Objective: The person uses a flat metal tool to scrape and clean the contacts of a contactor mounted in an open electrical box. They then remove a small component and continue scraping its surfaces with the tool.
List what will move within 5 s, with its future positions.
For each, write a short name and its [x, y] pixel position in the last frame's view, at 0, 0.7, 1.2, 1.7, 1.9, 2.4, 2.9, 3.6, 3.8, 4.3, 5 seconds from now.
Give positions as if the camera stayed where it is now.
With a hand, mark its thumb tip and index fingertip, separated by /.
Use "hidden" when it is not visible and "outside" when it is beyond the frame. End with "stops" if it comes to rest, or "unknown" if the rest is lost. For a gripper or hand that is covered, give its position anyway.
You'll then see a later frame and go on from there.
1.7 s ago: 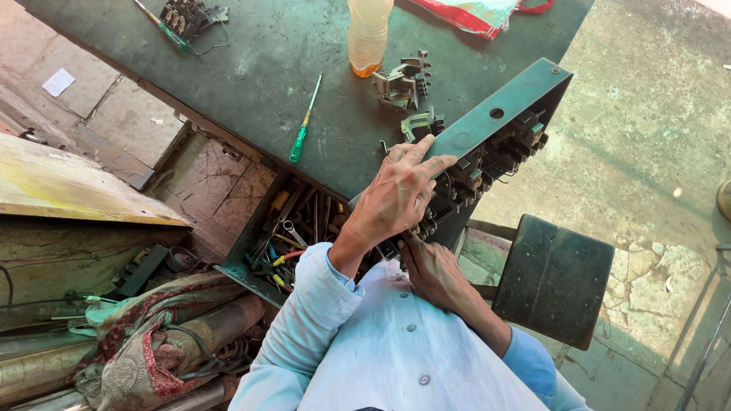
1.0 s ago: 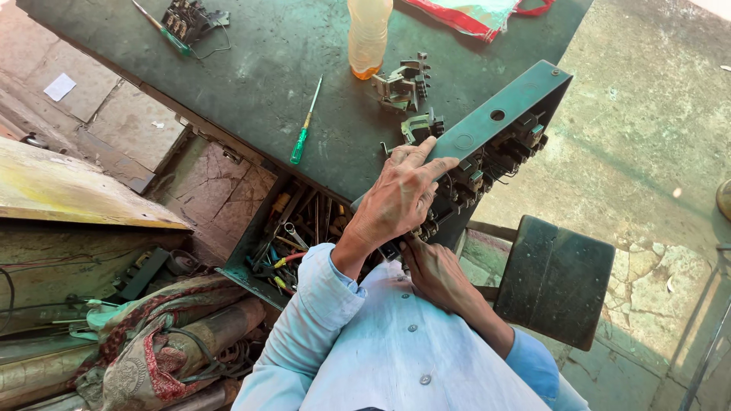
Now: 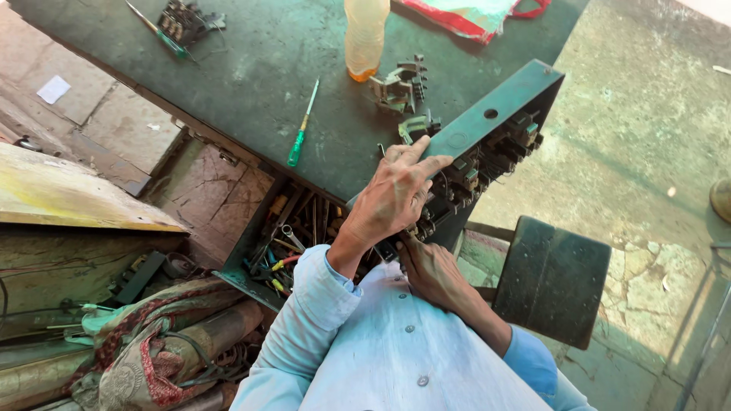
right hand: [402, 248]/[408, 255] [407, 251]/[405, 247] [406, 249]/[404, 241] [409, 254]/[404, 236] [415, 257]/[411, 237] [402, 244]/[405, 247] [402, 246]/[407, 253] [413, 258]/[408, 234] [410, 255]/[406, 231] [403, 246]/[403, 244] [400, 245]/[403, 251]

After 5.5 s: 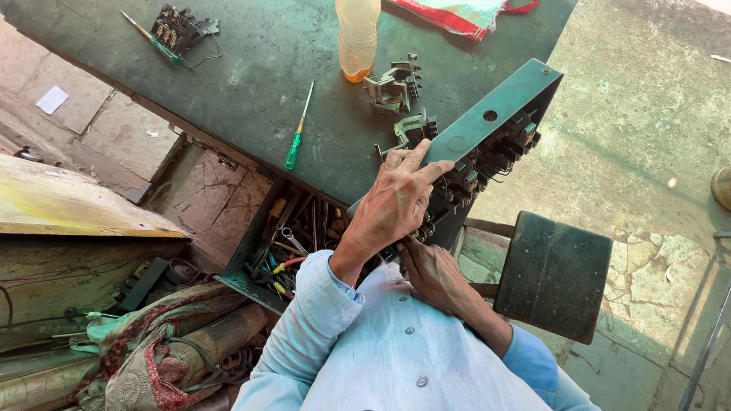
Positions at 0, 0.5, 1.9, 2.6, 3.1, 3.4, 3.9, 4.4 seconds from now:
flat metal file: [407, 239] [408, 242] [404, 237] [418, 238] [414, 228] [428, 231] [419, 242] [406, 235]
right hand: [403, 251]/[407, 258] [407, 253]/[405, 246] [414, 260]/[409, 235] [425, 256]/[420, 230] [415, 248]/[413, 232] [444, 258]/[434, 232] [437, 266]/[425, 240] [416, 259]/[411, 237]

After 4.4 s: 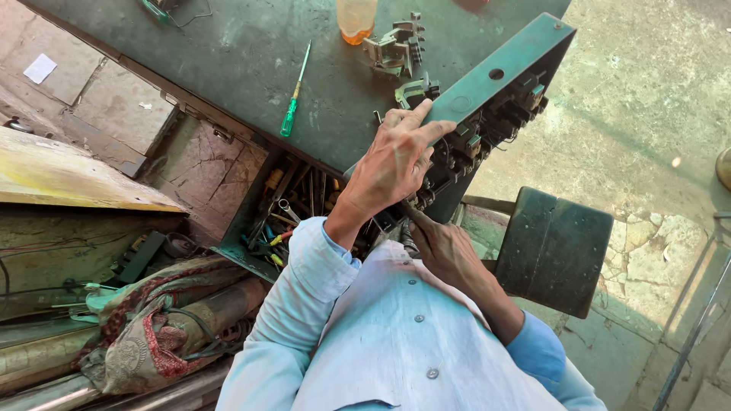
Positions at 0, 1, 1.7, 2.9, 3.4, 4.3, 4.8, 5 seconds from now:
grey-green metal electrical box with contactors: [465, 120] [488, 98] [490, 107] [471, 126] [472, 120] [474, 128] [444, 146] [435, 146]
flat metal file: [408, 210] [480, 189] [423, 200] [425, 218] [488, 188] [502, 172] [484, 168] [487, 175]
left hand: [427, 154]/[450, 122] [432, 139]/[434, 101] [443, 153]/[442, 113] [434, 159]/[432, 123] [431, 159]/[431, 114] [414, 157]/[426, 107] [399, 159]/[393, 122] [388, 154]/[384, 120]
right hand: [418, 234]/[413, 212] [489, 206]/[474, 181] [431, 220]/[419, 193] [443, 233]/[426, 214] [500, 199]/[499, 217] [515, 183]/[496, 171] [497, 186]/[482, 164] [497, 189]/[484, 169]

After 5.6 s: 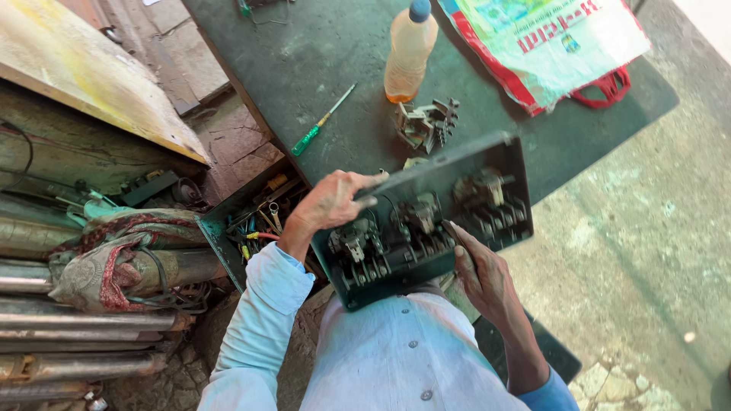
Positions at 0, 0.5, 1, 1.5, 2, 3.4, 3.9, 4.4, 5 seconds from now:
grey-green metal electrical box with contactors: [420, 219] [435, 236] [431, 250] [435, 248] [436, 235] [433, 227] hidden hidden [436, 250]
flat metal file: [450, 231] [460, 230] [594, 245] [588, 269] [577, 236] [501, 228] hidden hidden [462, 243]
small black contact block with wire: outside outside outside outside outside outside [270, 1] [294, 34] [429, 268]
left hand: [375, 203]/[387, 177] [391, 201]/[409, 184] [392, 211]/[407, 194] [389, 210]/[400, 198] [382, 195]/[386, 190] [290, 39]/[278, 9] [270, 21]/outside [308, 70]/[284, 17] [450, 298]/[420, 231]
right hand: [457, 249]/[453, 224] [461, 247]/[458, 222] [585, 251]/[601, 228] [584, 276]/[590, 264] [576, 243]/[568, 232] [492, 238]/[504, 218] unknown

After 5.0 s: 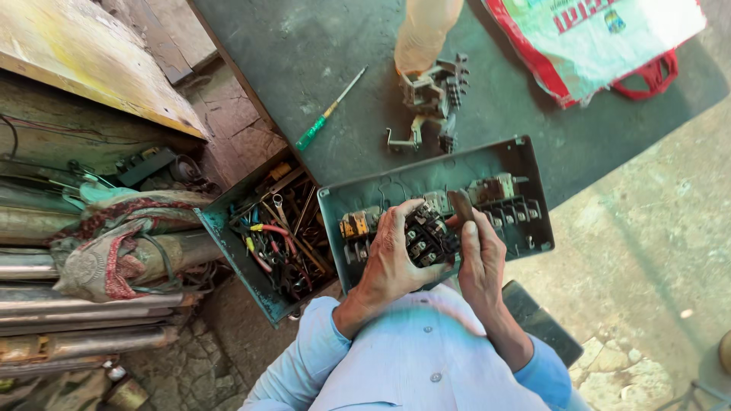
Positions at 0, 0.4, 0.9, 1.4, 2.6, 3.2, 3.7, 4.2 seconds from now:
flat metal file: [461, 210] [477, 226] [470, 229] [471, 272] [449, 281] [445, 283] [442, 285] [449, 286]
small black contact block with wire: [427, 235] [443, 278] [433, 300] [412, 285] [420, 284] stops
left hand: [448, 265]/[418, 198] [449, 298]/[433, 234] [420, 281]/[422, 257] [416, 280]/[418, 250] [428, 281]/[426, 257] stops
right hand: [470, 223]/[454, 211] [482, 238]/[469, 221] [479, 243]/[462, 225] [475, 284]/[468, 267] [447, 291]/[444, 276] stops

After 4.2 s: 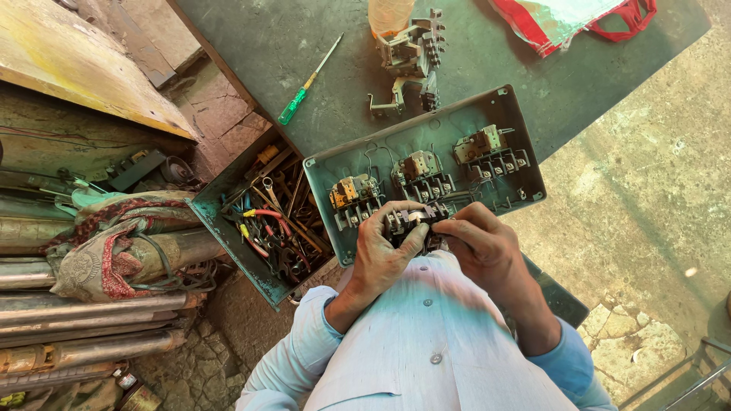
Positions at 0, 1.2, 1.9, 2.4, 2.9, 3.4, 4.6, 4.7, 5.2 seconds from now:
flat metal file: [445, 234] [455, 241] [455, 240] [450, 239] [454, 239] [450, 240] [448, 239] [455, 239] [477, 280]
right hand: [440, 236]/[435, 226] [444, 234]/[443, 225] [444, 235]/[445, 224] [441, 238]/[439, 227] [445, 235]/[441, 228] [445, 235]/[440, 228] [446, 237]/[439, 230] [443, 240]/[438, 233] [454, 242]/[451, 239]

